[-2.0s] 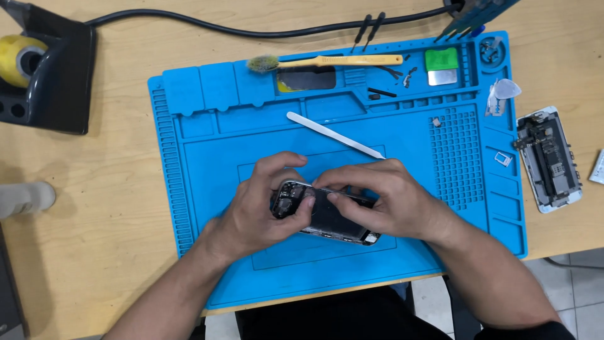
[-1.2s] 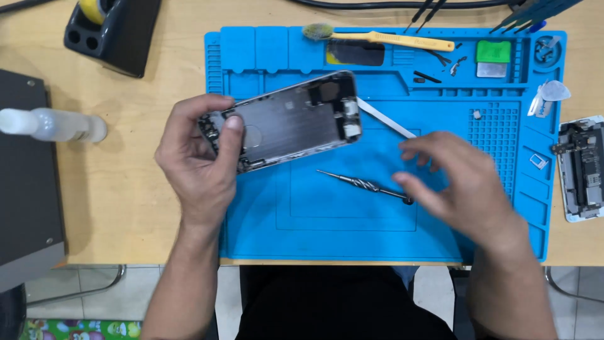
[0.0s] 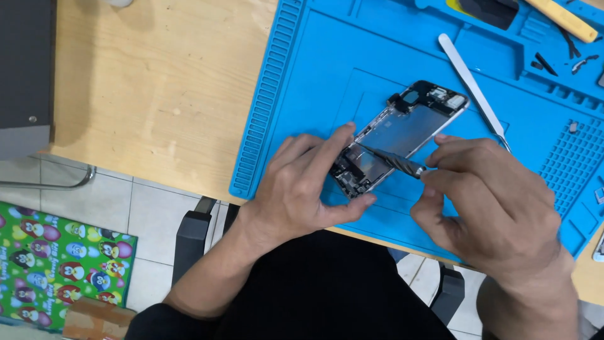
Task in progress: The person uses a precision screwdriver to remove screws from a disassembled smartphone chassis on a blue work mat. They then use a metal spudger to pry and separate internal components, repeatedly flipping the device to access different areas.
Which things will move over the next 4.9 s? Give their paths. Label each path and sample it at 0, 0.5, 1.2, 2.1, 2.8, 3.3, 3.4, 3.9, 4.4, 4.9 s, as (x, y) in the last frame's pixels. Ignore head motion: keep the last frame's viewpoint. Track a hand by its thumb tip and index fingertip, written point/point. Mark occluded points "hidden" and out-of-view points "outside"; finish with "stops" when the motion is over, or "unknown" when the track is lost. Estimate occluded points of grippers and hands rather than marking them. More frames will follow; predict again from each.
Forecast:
precision screwdriver with spiral metal grip: (412, 168) (409, 161) (404, 165) (474, 205) (442, 204) (406, 190) (402, 189) (399, 187) (400, 186) (386, 187)
left hand: (376, 197)/(348, 129) (376, 197)/(347, 128) (376, 197)/(347, 129) (368, 199)/(336, 140) (371, 197)/(341, 141) stops
right hand: (439, 174)/(434, 187) (437, 161)/(431, 176) (423, 167)/(422, 169) (487, 212)/(499, 211) (462, 217)/(469, 217) (420, 203)/(429, 207) (414, 199)/(421, 202) (413, 193)/(418, 200) (413, 194)/(418, 199) (386, 205)/(399, 197)

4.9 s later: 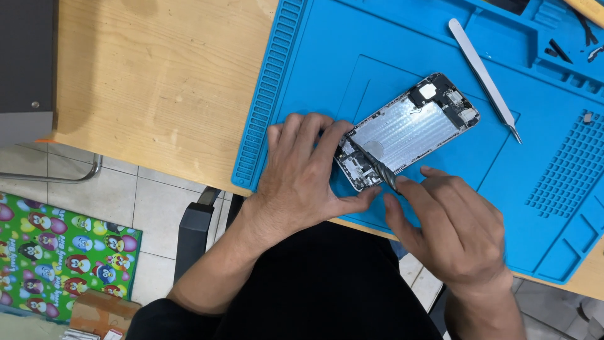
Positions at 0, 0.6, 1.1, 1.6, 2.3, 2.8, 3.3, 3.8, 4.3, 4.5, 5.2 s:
silver smartphone rear chassis: (407, 132) (402, 132) (402, 133) (399, 136) (478, 80) (536, 76) (554, 89) (409, 132) (380, 156) (377, 152) (341, 165)
precision screwdriver with spiral metal grip: (389, 177) (388, 179) (389, 181) (487, 182) (481, 185) (481, 185) (481, 185) (481, 185) (480, 184) (480, 196) (385, 226)
left hand: (381, 190)/(348, 129) (380, 185)/(346, 129) (379, 188)/(346, 129) (363, 179)/(356, 116) (431, 96)/outside (418, 72)/(462, 8) (443, 117)/(484, 30) (453, 205)/(395, 22) (421, 189)/(378, 92) (416, 186)/(371, 89) (395, 189)/(304, 114)
right hand: (389, 195)/(402, 186) (390, 192)/(402, 187) (397, 196)/(407, 193) (493, 204)/(499, 192) (443, 110)/(533, 19) (490, 101)/outside (484, 130)/outside (457, 209)/(540, 131) (481, 202)/(487, 186) (479, 212)/(488, 198) (401, 254)/(417, 241)

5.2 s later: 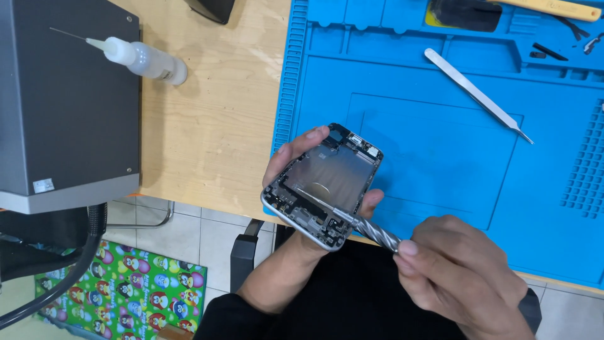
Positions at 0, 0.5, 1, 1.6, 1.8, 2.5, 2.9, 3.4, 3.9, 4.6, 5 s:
silver smartphone rear chassis: (325, 185) (327, 185) (326, 184) (325, 185) (325, 184) (330, 182) (337, 181) (338, 180) (335, 190) stops
precision screwdriver with spiral metal grip: (374, 232) (369, 226) (368, 222) (359, 219) (358, 218) (364, 217) (363, 206) (368, 209) (375, 224) stops
left hand: (376, 200)/(289, 152) (378, 202)/(295, 150) (379, 203)/(295, 148) (379, 201)/(300, 150) (378, 198)/(301, 147) (383, 195)/(309, 145) (391, 203)/(300, 156) (391, 207)/(307, 159) (388, 213)/(307, 170) stops
right hand: (396, 257)/(406, 243) (388, 247)/(396, 239) (392, 246)/(398, 235) (375, 242)/(375, 225) (374, 239)/(379, 224) (381, 237)/(387, 226) (382, 237)/(383, 217) (385, 239)/(387, 219) (387, 248)/(399, 231) (390, 247)/(402, 227) (387, 243)/(401, 226)

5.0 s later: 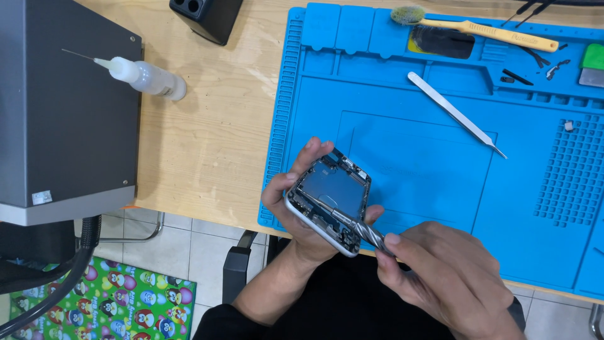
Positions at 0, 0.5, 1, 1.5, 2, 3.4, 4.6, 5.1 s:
silver smartphone rear chassis: (328, 201) (328, 201) (329, 201) (317, 210) (330, 214) (421, 214) (494, 168) (418, 189)
precision screwdriver with spiral metal grip: (368, 234) (368, 236) (370, 237) (491, 194) (452, 179) hidden (427, 217) (427, 217)
left hand: (379, 220)/(302, 182) (379, 218)/(302, 183) (379, 221)/(301, 183) (325, 263)/(312, 157) (326, 266)/(332, 161) (438, 257)/(430, 162) (405, 191)/(388, 141) (397, 221)/(418, 157)
right hand: (377, 249)/(390, 232) (376, 254)/(389, 235) (378, 252)/(388, 232) (493, 211)/(513, 199) (459, 190)/(464, 183) (398, 251)/(412, 170) (462, 202)/(529, 122) (416, 213)/(424, 145)

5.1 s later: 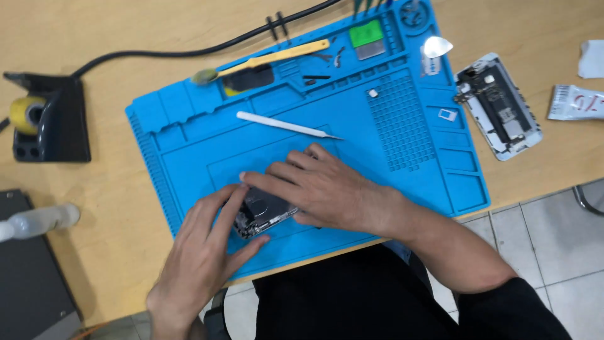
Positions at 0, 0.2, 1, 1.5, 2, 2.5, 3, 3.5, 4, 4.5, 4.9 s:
silver smartphone rear chassis: (269, 206) (232, 196) (203, 197) (197, 197) (199, 194) (203, 191) (205, 190) (202, 191) (199, 192) stops
precision screwdriver with spiral metal grip: (306, 216) (306, 216) (248, 210) (248, 210) (249, 208) (247, 208) (247, 207) (247, 205) (249, 205) (247, 205) (244, 205)
left hand: (266, 240)/(246, 186) (233, 223)/(199, 187) (186, 219)/(178, 219) (196, 222)/(176, 214) (200, 220)/(178, 214) (207, 218)/(179, 215) (209, 217)/(182, 216) (205, 218)/(181, 215) (202, 217)/(176, 215) stops
right hand: (294, 219)/(244, 175) (263, 204)/(214, 166) (257, 219)/(252, 209) (254, 218)/(252, 207) (254, 215)/(252, 205) (247, 213)/(249, 206) (247, 212)/(246, 201) (247, 213)/(250, 199) (247, 214)/(251, 199) (246, 212)/(249, 202) (243, 210)/(246, 203)

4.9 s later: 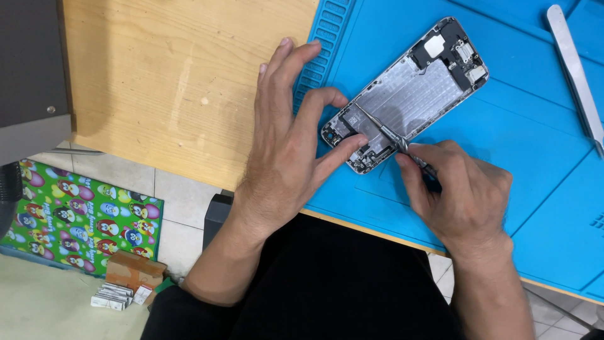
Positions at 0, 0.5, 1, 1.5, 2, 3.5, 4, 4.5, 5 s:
precision screwdriver with spiral metal grip: (401, 144) (402, 144) (402, 143) (401, 144) (401, 143) (404, 142) (409, 152) (392, 150) (391, 152)
right hand: (400, 152)/(418, 149) (400, 152)/(417, 146) (408, 150)/(416, 144) (400, 148)/(416, 143) (405, 149)/(414, 143) (405, 148)/(420, 145) (408, 153)/(418, 148) (398, 156)/(404, 149) (396, 156)/(402, 149)

